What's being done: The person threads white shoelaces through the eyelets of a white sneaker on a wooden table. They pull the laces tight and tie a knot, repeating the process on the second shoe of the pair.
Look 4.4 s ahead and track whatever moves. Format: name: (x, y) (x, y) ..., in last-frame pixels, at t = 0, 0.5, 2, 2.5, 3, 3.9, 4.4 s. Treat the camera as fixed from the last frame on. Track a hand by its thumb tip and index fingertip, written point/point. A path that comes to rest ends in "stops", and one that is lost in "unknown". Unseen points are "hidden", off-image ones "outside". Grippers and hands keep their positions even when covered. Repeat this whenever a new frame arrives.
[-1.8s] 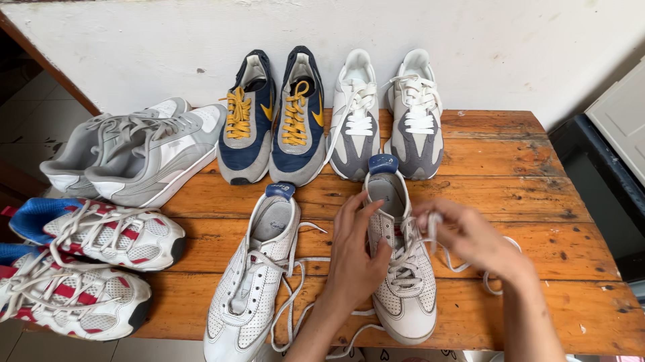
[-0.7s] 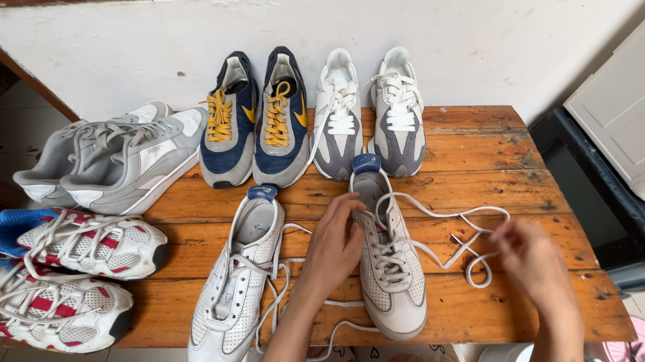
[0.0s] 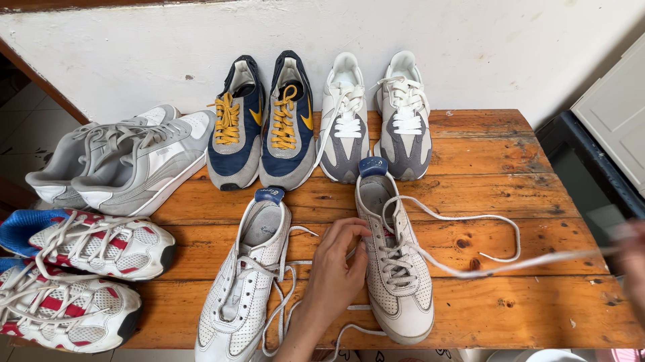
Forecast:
white shoelace: (433, 256) hidden (400, 252) (410, 231) (418, 237) (387, 232) (386, 233)
left hand: (363, 244)/(367, 234) (366, 223)/(368, 212) (379, 239)/(369, 226) (371, 229)/(369, 224) (401, 270)/(379, 247) (317, 100)/(335, 106) (320, 229)/(329, 229)

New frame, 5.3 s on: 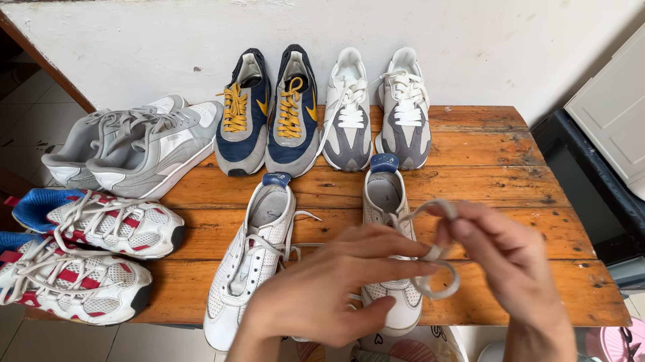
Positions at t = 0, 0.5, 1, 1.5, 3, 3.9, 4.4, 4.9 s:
white shoelace: (423, 246) (414, 249) (405, 250) (406, 262) (392, 259) (399, 255) (396, 251) (394, 248)
left hand: (377, 302)/(418, 271) (380, 250)/(362, 236) (382, 248)/(367, 213) (399, 245)/(378, 235) (393, 263)/(388, 276) (405, 272)/(403, 276) (404, 282)/(400, 276) (387, 267)/(396, 259)
right hand: (458, 231)/(440, 220) (420, 244)/(416, 243) (408, 266)/(415, 253) (458, 305)/(429, 311) (398, 269)/(386, 252) (413, 278)/(406, 228) (411, 255)/(403, 228) (465, 262)/(453, 240)

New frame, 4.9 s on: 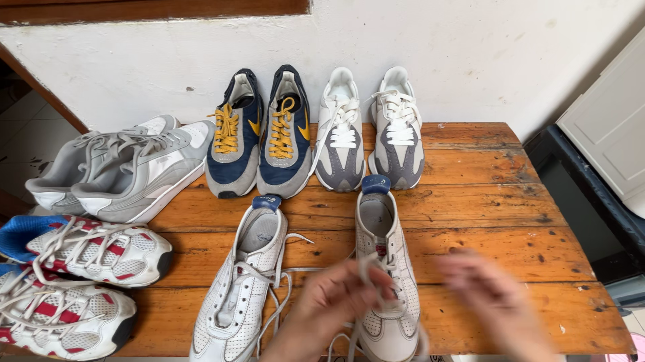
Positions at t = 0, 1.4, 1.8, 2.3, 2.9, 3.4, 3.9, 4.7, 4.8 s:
white shoelace: (381, 277) (377, 274) (384, 276) (391, 282) (394, 282) (410, 248) (415, 251) (374, 258) (375, 261)
left hand: (374, 297)/(384, 289) (392, 271)/(398, 263) (375, 245)/(378, 234) (384, 251)/(390, 249) (387, 253)/(392, 251) (394, 241)/(387, 246) (378, 233)/(381, 233) (298, 243)/(307, 215) (288, 237)/(293, 211)
right hand: (457, 289)/(445, 266) (391, 285)/(386, 294) (397, 245)/(403, 243) (413, 248)/(405, 245) (411, 250)/(403, 245) (517, 240)/(512, 246) (583, 257)/(608, 256) (393, 308)/(386, 298) (461, 287)/(447, 268)

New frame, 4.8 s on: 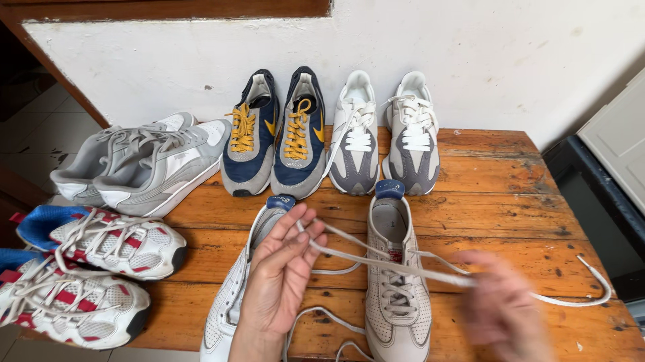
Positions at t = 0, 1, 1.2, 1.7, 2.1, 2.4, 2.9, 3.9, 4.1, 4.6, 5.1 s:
white shoelace: (393, 265) (412, 285) (415, 285) (398, 273) (390, 270) (392, 273) (388, 269) (392, 261) (396, 259) (394, 256) (404, 233)
left hand: (307, 238)/(313, 212) outside (402, 286)/(402, 284) (374, 245)/(368, 247) (366, 246)/(369, 247) (371, 247)/(374, 247) (368, 252)/(367, 249) (268, 239)/(278, 236) (369, 252)/(369, 251) (329, 228)/(344, 229) (411, 239)/(391, 213)
right hand: (480, 296)/(466, 276) (540, 249)/(528, 238) (489, 247)/(484, 222) (392, 248)/(392, 241) (387, 251)/(388, 246) (387, 252)/(389, 246) (380, 260)/(380, 239) (438, 249)/(438, 250) (430, 264)/(430, 240) (452, 250)/(452, 244) (446, 216)/(432, 201)

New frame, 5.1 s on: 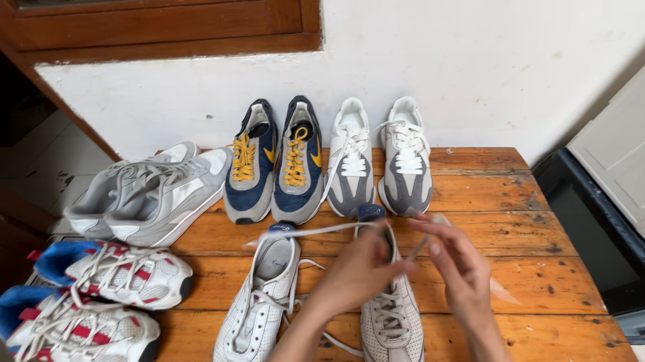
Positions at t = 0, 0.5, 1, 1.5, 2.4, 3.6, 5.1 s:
white shoelace: (393, 261) (386, 258) (387, 254) (391, 252) (398, 262) (378, 270) (387, 273)
left hand: (400, 267)/(382, 239) (386, 224)/(387, 232) (381, 239)/(383, 242) (385, 258)/(385, 257) (374, 246)/(383, 249) (305, 289)/(296, 265) (360, 305)/(349, 295)
right hand: (432, 247)/(418, 231) (392, 257)/(382, 255) (398, 264)/(382, 243) (399, 253)/(383, 229) (452, 248)/(461, 215) (445, 278)/(430, 255) (434, 259)/(415, 264)

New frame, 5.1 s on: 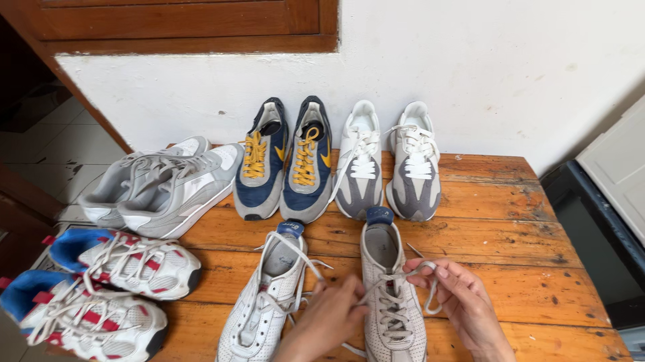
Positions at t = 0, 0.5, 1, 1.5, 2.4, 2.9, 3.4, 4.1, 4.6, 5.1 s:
white sneaker with blue heel tab: (391, 297) (391, 297) (391, 297) (391, 297) (391, 297) (432, 296) (424, 227) (555, 239) stops
white sneaker with blue heel tab: (265, 299) (265, 299) (265, 299) (265, 299) (265, 299) (265, 299) (265, 299) (265, 299) (333, 298) (364, 304)
white shoelace: (394, 280) (399, 276) (397, 273) (395, 277) (390, 291) (555, 235) stops
white shoelace: (291, 305) (291, 305) (291, 305) (291, 305) (291, 305) (291, 305) (291, 305) (291, 305) (291, 305) (402, 304)
left hand: (367, 311)/(355, 300) (397, 284)/(401, 259) (403, 276)/(395, 286) (393, 278)/(395, 273) (356, 310)/(363, 303) (405, 321)/(401, 279) (414, 239)/(408, 214) (374, 271)/(374, 268) (342, 283)/(332, 258) (364, 312)/(348, 264)
right hand: (443, 268)/(424, 272) (407, 284)/(402, 276) (406, 279)/(403, 269) (390, 283)/(400, 269) (419, 271)/(414, 263) (432, 325)/(455, 293) (437, 226)/(440, 221) (397, 301)/(395, 286) (358, 307)/(368, 279) (445, 294)/(435, 290)

